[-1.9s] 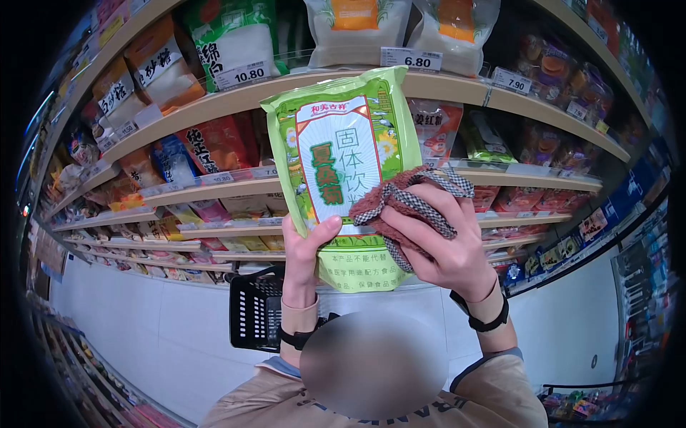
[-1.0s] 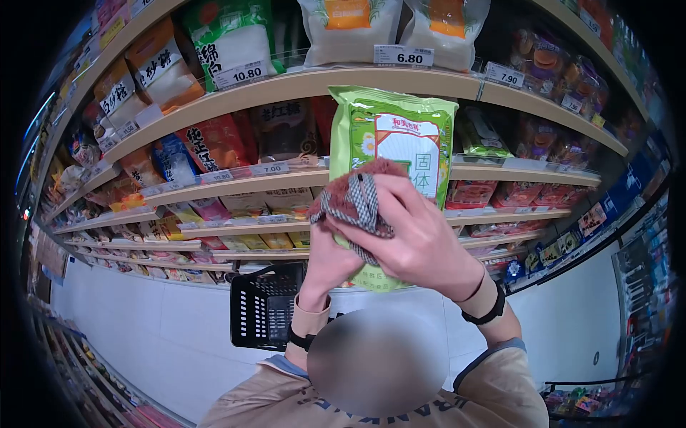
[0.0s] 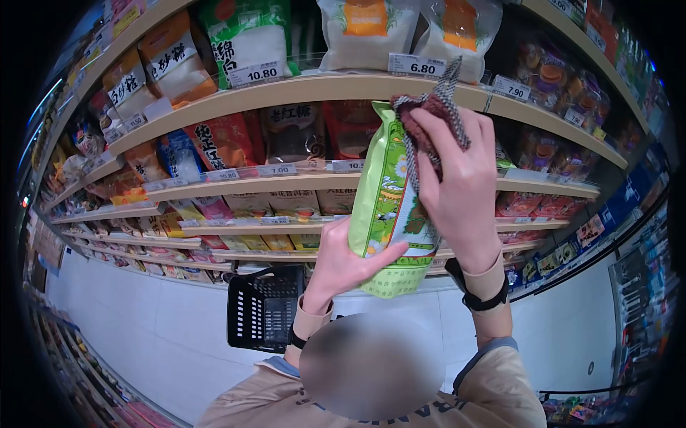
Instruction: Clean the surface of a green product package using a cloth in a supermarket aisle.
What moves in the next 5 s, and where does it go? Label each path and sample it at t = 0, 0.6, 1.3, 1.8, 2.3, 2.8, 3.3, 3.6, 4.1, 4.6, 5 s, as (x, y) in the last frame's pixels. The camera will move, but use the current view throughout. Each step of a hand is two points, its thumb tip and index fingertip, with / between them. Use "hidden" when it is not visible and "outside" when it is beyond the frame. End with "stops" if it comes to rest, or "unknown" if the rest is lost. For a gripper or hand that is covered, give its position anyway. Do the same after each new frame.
green drink-mix pouch: (399, 198) (394, 190) (384, 186) (369, 180) (362, 174) (352, 173) (348, 170) (361, 164) (354, 164) (375, 178) (391, 185)
reddish-brown cloth with checkered trim: (429, 123) (444, 140) (433, 154) (438, 166) (366, 236) (382, 253) (427, 219) (375, 255) (369, 256) (450, 195) (463, 196)
left hand: (402, 247)/(391, 221) (393, 236)/(381, 210) (390, 230)/(378, 206) (373, 221)/(364, 200) (307, 194)/(345, 183) (298, 194)/(327, 175) (295, 193)/(320, 171) (308, 186)/(336, 169) (299, 190)/(337, 178) (312, 192)/(341, 178) (330, 192)/(356, 188)
right hand: (426, 151)/(420, 116) (439, 162)/(434, 134) (426, 175)/(422, 148) (433, 182)/(427, 151) (372, 273)/(356, 256) (393, 284)/(380, 273) (424, 237)/(416, 223) (374, 282)/(365, 274) (366, 294)/(363, 285) (441, 176)/(436, 164) (426, 187)/(425, 172)

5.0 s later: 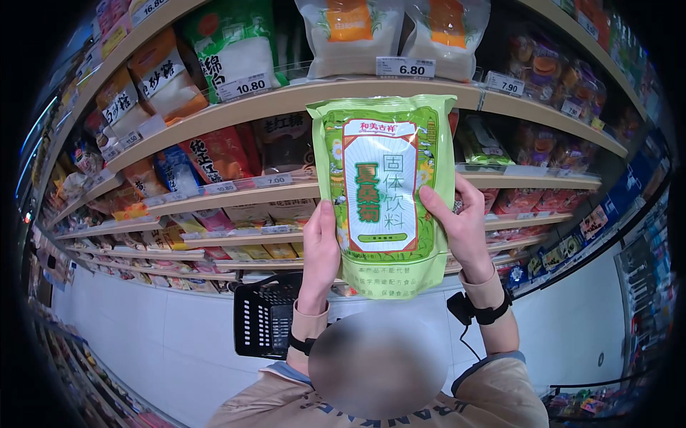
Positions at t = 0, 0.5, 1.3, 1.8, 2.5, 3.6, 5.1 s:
green drink-mix pouch: (384, 193) (376, 182) (371, 189) (377, 206) (362, 205) (370, 195) (439, 175)
reddish-brown cloth with checkered trim: (458, 200) (425, 194) (365, 226) (415, 138) (399, 177) (372, 263) (509, 179)
left hand: (323, 202)/(350, 196) (391, 231)/(364, 182) (302, 223)/(346, 198) (325, 243)/(371, 220) (305, 213)/(351, 194) (322, 204)/(367, 192) (387, 183)/(417, 161)
right hand: (419, 193)/(418, 178) (388, 224)/(410, 185) (363, 262)/(350, 239) (408, 145)/(404, 123) (389, 193)/(387, 167) (376, 309)/(358, 302) (502, 197)/(501, 176)

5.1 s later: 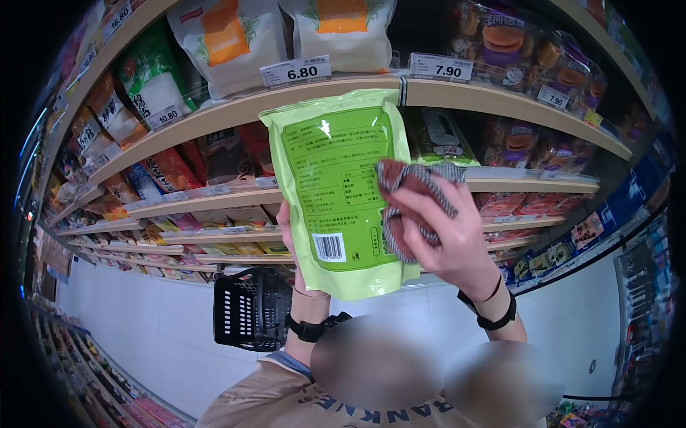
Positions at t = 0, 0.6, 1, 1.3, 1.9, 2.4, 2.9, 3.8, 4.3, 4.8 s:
green drink-mix pouch: (343, 190) (393, 203) (382, 193) (397, 198) (385, 194) (424, 197) (463, 194) (455, 165) (457, 141) (452, 132)
reddish-brown cloth with checkered trim: (416, 201) (439, 190) (407, 224) (422, 241) (407, 241) (458, 216) hidden hidden (480, 205) (466, 184)
left hand: (278, 203)/(316, 176) (329, 218)/(376, 197) (328, 208)/(369, 184) (332, 215)/(377, 190) (333, 214)/(373, 189) (421, 229)/(410, 186) (440, 228)/(416, 176) (444, 205)/(432, 182) (447, 154)/(431, 145) (447, 143)/(421, 120)
right hand: (408, 223)/(397, 199) (438, 216)/(427, 195) (413, 264)/(401, 244) (430, 273)/(424, 268) (409, 283)/(401, 274) (419, 272)/(459, 189) (482, 202)/(477, 180) (490, 162)/(485, 154) (486, 177)/(485, 160) (478, 142)/(471, 147)

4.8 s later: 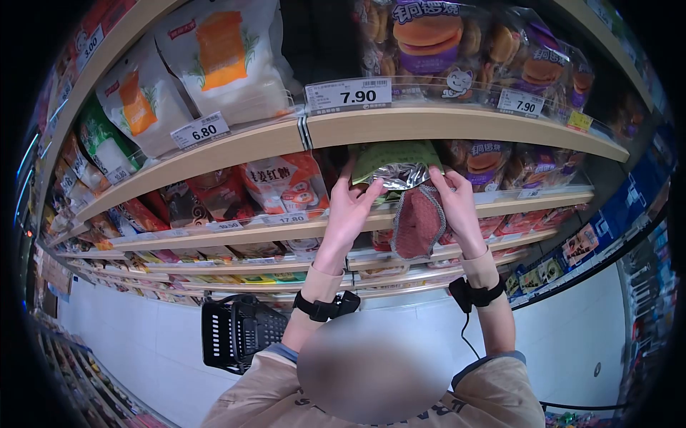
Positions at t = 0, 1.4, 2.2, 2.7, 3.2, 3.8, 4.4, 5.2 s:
green drink-mix pouch: (394, 163) (380, 165) (380, 165) (380, 165) (380, 165) hidden hidden hidden
reddish-brown cloth with checkered trim: (418, 219) (358, 246) (355, 253) stops
left hand: (383, 179)/(358, 152) (336, 319)/(334, 309) (300, 329)/(296, 321) (254, 332)/(248, 320) (250, 336)/(243, 319) (245, 336)/(239, 322) unknown
right hand: (429, 170)/(424, 175) (353, 239)/(362, 226) (341, 289)/(343, 284) (333, 291)/(334, 281) (327, 262)/(333, 254) (338, 251)/(343, 243) (338, 249)/(344, 239) (345, 251)/(353, 243)

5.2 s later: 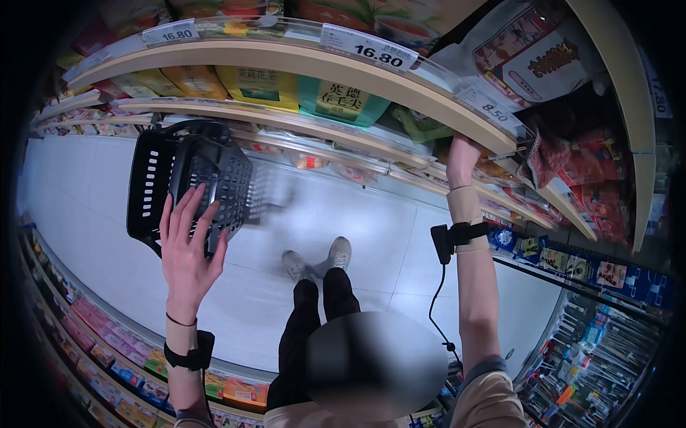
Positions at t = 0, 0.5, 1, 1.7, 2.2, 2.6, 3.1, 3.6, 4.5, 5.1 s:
green drink-mix pouch: (420, 124) (423, 128) (433, 135) (432, 137) (435, 139) (444, 142) (436, 145) (429, 146) (437, 170) (407, 278)
right hand: (458, 117)/(469, 112) (457, 123)/(470, 115) (454, 137)/(454, 138) (453, 158)/(460, 146) (470, 143)/(468, 144) (487, 148)/(473, 148) (446, 150)/(444, 158) (434, 151)/(433, 161) (461, 210)/(463, 194) (457, 313)/(466, 304)

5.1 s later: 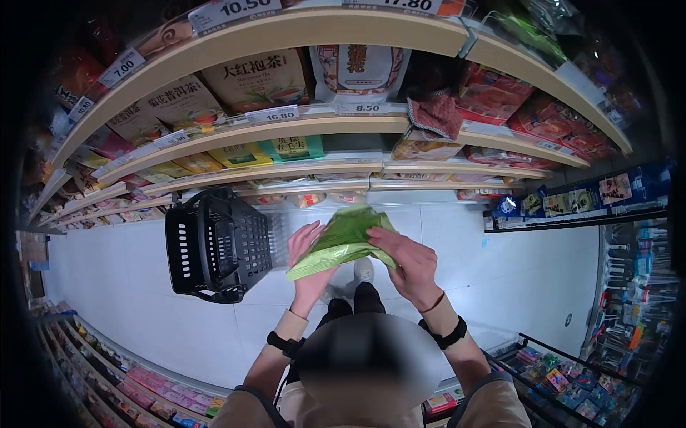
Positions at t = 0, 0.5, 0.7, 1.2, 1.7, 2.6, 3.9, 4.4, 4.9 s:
green drink-mix pouch: (345, 241) (343, 347) (377, 402) outside outside outside hidden hidden hidden
left hand: (341, 252)/(322, 227) (359, 357)/(339, 323) (386, 398)/(369, 374) outside outside (412, 424)/(390, 392) unknown
right hand: (387, 254)/(377, 240) (381, 348)/(378, 336) (416, 411)/(419, 400) outside outside outside outside/(576, 224) unknown

